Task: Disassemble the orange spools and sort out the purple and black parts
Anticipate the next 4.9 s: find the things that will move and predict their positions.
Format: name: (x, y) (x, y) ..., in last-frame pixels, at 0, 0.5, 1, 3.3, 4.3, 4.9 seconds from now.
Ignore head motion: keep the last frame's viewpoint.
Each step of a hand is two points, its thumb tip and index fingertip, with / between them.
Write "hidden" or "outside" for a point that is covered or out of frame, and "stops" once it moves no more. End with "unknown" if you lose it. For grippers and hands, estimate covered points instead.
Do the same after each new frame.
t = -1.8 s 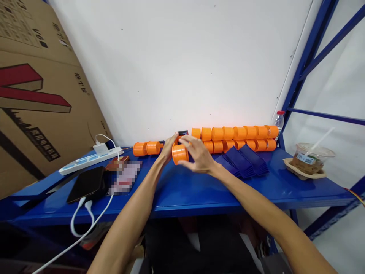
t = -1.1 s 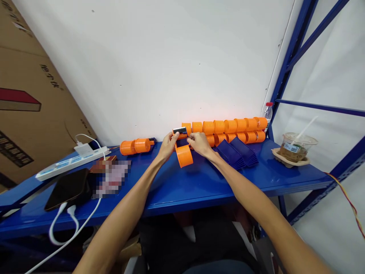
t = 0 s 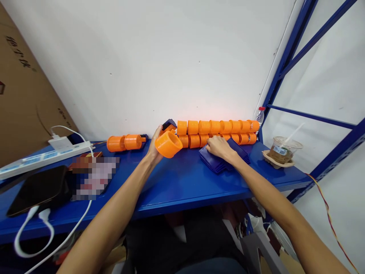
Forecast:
orange spool dispenser: (168, 141) (174, 142) (162, 125) (161, 141) stops
orange spool dispenser: (133, 142) (133, 142) (133, 142) (136, 126) (171, 148) (176, 147)
right hand: (209, 145)/(210, 145) (201, 140)/(198, 136) (167, 138)/(162, 124) (136, 132)/(134, 124) (179, 134)/(178, 138) (184, 136)/(181, 142)

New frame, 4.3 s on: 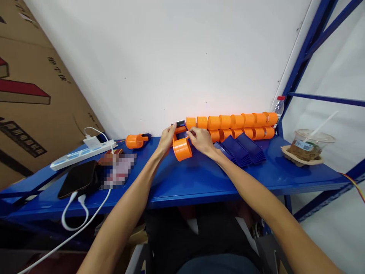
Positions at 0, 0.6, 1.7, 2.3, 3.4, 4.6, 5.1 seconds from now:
orange spool dispenser: (181, 145) (187, 143) (178, 140) (179, 141) (179, 122) stops
orange spool dispenser: (135, 142) (135, 142) (135, 142) (135, 142) (135, 142) (132, 140) (123, 125)
left hand: (177, 121)/(182, 128) (179, 123)/(182, 130) (168, 119)/(180, 120) (169, 119)/(173, 130) (147, 123)/(152, 128) unknown
right hand: (188, 131)/(188, 135) (192, 132)/(191, 139) (218, 141)/(220, 142) (187, 152)/(173, 138) (177, 126)/(180, 123) (134, 144)/(134, 133) (125, 136)/(122, 121)

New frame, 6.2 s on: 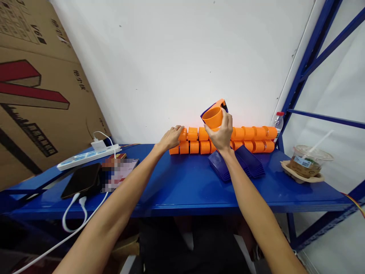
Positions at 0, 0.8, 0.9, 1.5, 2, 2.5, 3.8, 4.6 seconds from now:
orange spool dispenser: (214, 115) (211, 119) (206, 120) (158, 138) (150, 137) (153, 137) (176, 153) (168, 149)
small black plastic piece: (225, 106) (221, 109) (217, 109) (153, 123) (145, 128) (147, 126) (173, 133) (170, 130)
left hand: (177, 140)/(184, 128) (178, 139)/(182, 121) (173, 133)/(172, 117) (151, 125)/(159, 127) (140, 130)/(147, 130) (143, 128)/(149, 128) (173, 134)/(176, 139) (164, 130)/(173, 133)
right hand: (207, 124)/(221, 104) (205, 126)/(217, 108) (201, 128)/(210, 109) (182, 141)/(178, 128) (182, 141)/(181, 130) (182, 140)/(182, 130) (181, 140)/(181, 146) (215, 144)/(216, 144)

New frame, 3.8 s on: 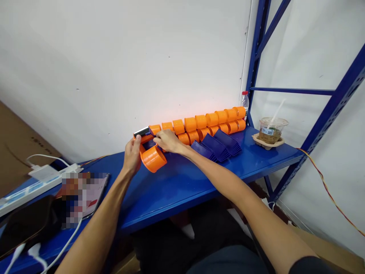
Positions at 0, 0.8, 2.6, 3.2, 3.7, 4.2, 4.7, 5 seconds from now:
orange spool dispenser: (151, 153) (141, 151) (124, 146) (133, 133) (141, 133) stops
small black plastic piece: (142, 132) (137, 130) (116, 131) hidden hidden hidden hidden hidden
left hand: (140, 134)/(147, 139) (129, 132)/(142, 132) (105, 133)/(115, 142) unknown
right hand: (154, 138)/(156, 144) (192, 134)/(193, 133) (132, 155)/(122, 146) (133, 139)/(138, 134) (144, 139)/(144, 133) (144, 132)/(136, 120) (235, 119)/(234, 114) (238, 137)/(238, 133)

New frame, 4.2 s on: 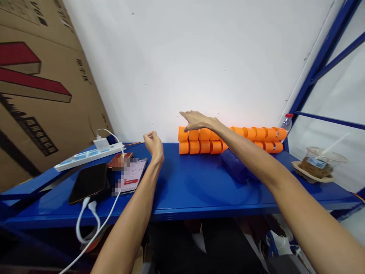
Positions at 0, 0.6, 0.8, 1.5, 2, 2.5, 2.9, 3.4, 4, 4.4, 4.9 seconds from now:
orange spool dispenser: (183, 134) (183, 134) (183, 134) (183, 134) (183, 134) (183, 134) (183, 134) (183, 134) (171, 146) (185, 162) (191, 167)
pile of purple plates: (241, 164) (241, 164) (249, 166) (250, 166) (262, 166) stops
small black plastic piece: hidden hidden hidden hidden hidden hidden hidden hidden (169, 133) (190, 142) (198, 150)
left hand: (154, 131)/(154, 133) (219, 158)/(212, 162) (228, 163)/(223, 169) (236, 165)/(235, 172) (247, 167)/(246, 174) (238, 165)/(233, 167) (174, 138)/(171, 135) (159, 141)/(156, 137) (158, 130)/(168, 135) (190, 137)/(188, 144) (198, 144)/(199, 148)
right hand: (188, 133)/(183, 120) (282, 142)/(280, 136) (277, 161)/(276, 156) (273, 161)/(271, 161) (296, 164)/(286, 171) (297, 172)/(285, 170) (251, 173)/(241, 165) (184, 139)/(179, 124) (177, 151)/(167, 139) (188, 164)/(184, 155) (198, 151)/(200, 151)

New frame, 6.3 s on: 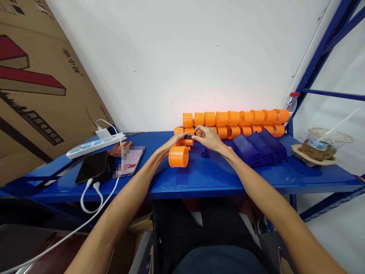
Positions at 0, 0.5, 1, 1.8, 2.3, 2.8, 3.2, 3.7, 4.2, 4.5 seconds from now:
orange spool dispenser: (180, 153) (176, 143) (174, 144) (179, 156) (197, 137) (160, 125) (157, 135) stops
small black plastic piece: (189, 137) (197, 134) (195, 141) (196, 144) (196, 144) (196, 144) (196, 144) (196, 144) (196, 143) (203, 146)
small purple clip: (205, 155) (205, 155) (205, 155) (205, 155) (205, 155) (205, 155) (205, 155) (205, 155) (210, 155) (213, 157)
left hand: (189, 132)/(191, 134) (174, 124)/(183, 126) (176, 123)/(185, 126) (190, 128)/(191, 138) (200, 146)/(194, 123) (160, 127)/(151, 127) (158, 131)/(147, 132) (157, 126)/(143, 123) (200, 148)/(197, 145) (206, 152)/(202, 152)
right hand: (194, 136)/(195, 134) (201, 132)/(198, 130) (196, 144)/(192, 139) (191, 133)/(194, 135) (211, 119)/(210, 123) (212, 115)/(210, 118) (208, 120)/(207, 126) (206, 132)/(207, 135) (207, 163)/(213, 155) (212, 169)/(218, 159)

